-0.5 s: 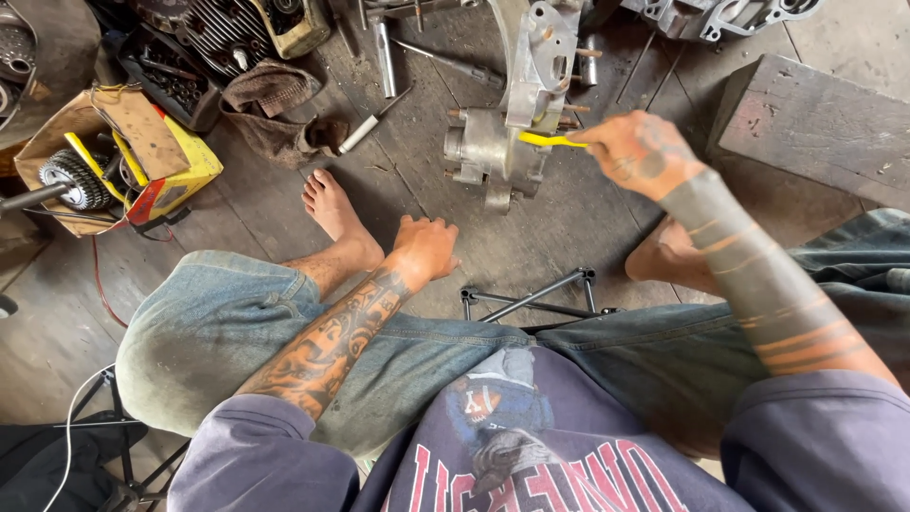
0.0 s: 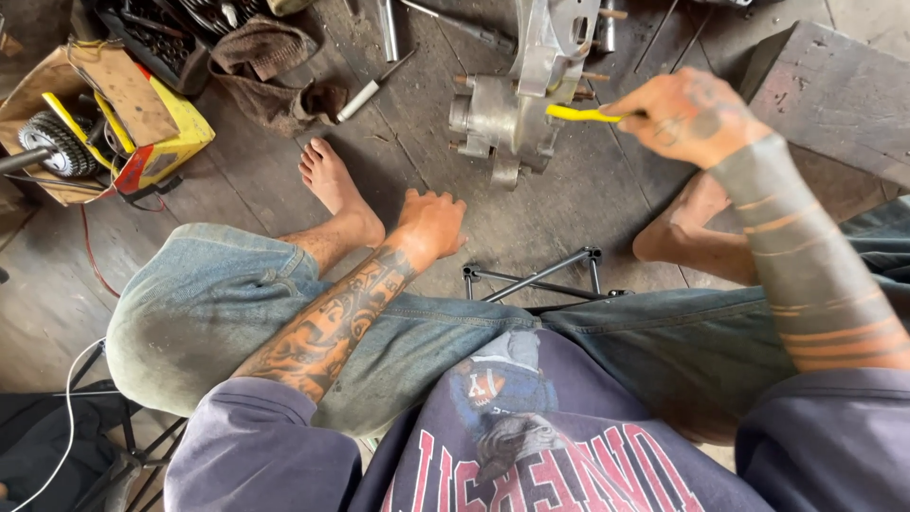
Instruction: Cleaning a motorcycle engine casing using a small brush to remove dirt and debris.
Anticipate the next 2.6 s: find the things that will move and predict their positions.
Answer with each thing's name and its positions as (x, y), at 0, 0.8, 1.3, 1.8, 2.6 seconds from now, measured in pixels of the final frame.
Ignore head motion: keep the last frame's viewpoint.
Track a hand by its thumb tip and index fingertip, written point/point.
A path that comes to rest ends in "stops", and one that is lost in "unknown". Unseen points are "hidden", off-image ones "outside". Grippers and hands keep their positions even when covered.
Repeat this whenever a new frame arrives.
right hand: (643, 121)/(617, 111) (646, 118)/(623, 109) (637, 122)/(622, 116) (638, 113)/(618, 109) (628, 105)/(602, 97)

